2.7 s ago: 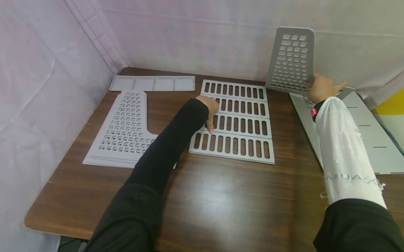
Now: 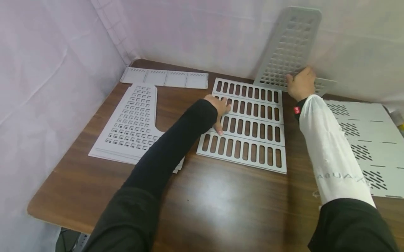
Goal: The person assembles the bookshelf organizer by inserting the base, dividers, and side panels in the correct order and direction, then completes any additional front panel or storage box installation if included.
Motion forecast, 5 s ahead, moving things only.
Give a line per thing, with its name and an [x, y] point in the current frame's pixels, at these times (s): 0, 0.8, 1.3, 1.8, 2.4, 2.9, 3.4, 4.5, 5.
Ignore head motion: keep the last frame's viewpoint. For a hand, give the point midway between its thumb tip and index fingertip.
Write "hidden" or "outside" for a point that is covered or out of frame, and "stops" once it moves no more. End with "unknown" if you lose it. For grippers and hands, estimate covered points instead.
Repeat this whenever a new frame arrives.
gray L-shaped perforated divider: [285, 57] [286, 56] [285, 56] [278, 55] [275, 56] [275, 58] [266, 55] [239, 51] [239, 49]
right hand: [298, 71] [289, 83] [287, 84] [285, 83] [291, 89] [294, 90] [292, 90] [278, 94] [252, 79]

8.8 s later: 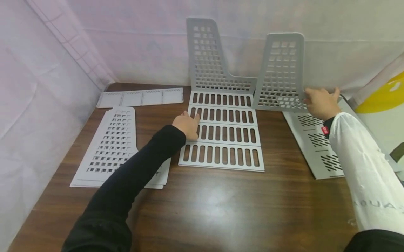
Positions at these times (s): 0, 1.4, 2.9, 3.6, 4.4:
gray L-shaped perforated divider: [280, 80] [277, 83] [209, 75] stops
left hand: [196, 123] [198, 123] [197, 123] [123, 115] unknown
right hand: [301, 98] [291, 100] [228, 94] [228, 93] unknown

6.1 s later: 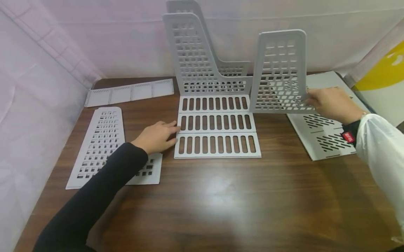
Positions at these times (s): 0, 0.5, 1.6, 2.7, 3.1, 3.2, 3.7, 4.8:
gray L-shaped perforated divider: [280, 80] [281, 81] [268, 79] [241, 79] stops
right hand: [301, 101] [299, 100] [285, 100] [256, 101] [255, 103] [255, 103] [255, 104] [271, 99]

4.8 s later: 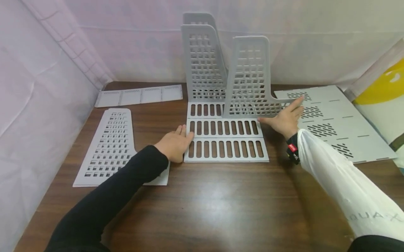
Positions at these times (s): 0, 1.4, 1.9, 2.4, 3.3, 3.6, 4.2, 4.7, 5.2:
gray L-shaped perforated divider: [249, 85] [244, 84] [244, 86] [243, 85] [242, 84] [242, 83] [210, 83] [208, 82] [205, 82]
left hand: [186, 144] [193, 139] [195, 138] [195, 132] [194, 131] [195, 131] stops
right hand: [278, 108] [273, 110] [277, 107] [280, 109] [269, 112] [270, 111] [257, 121] stops

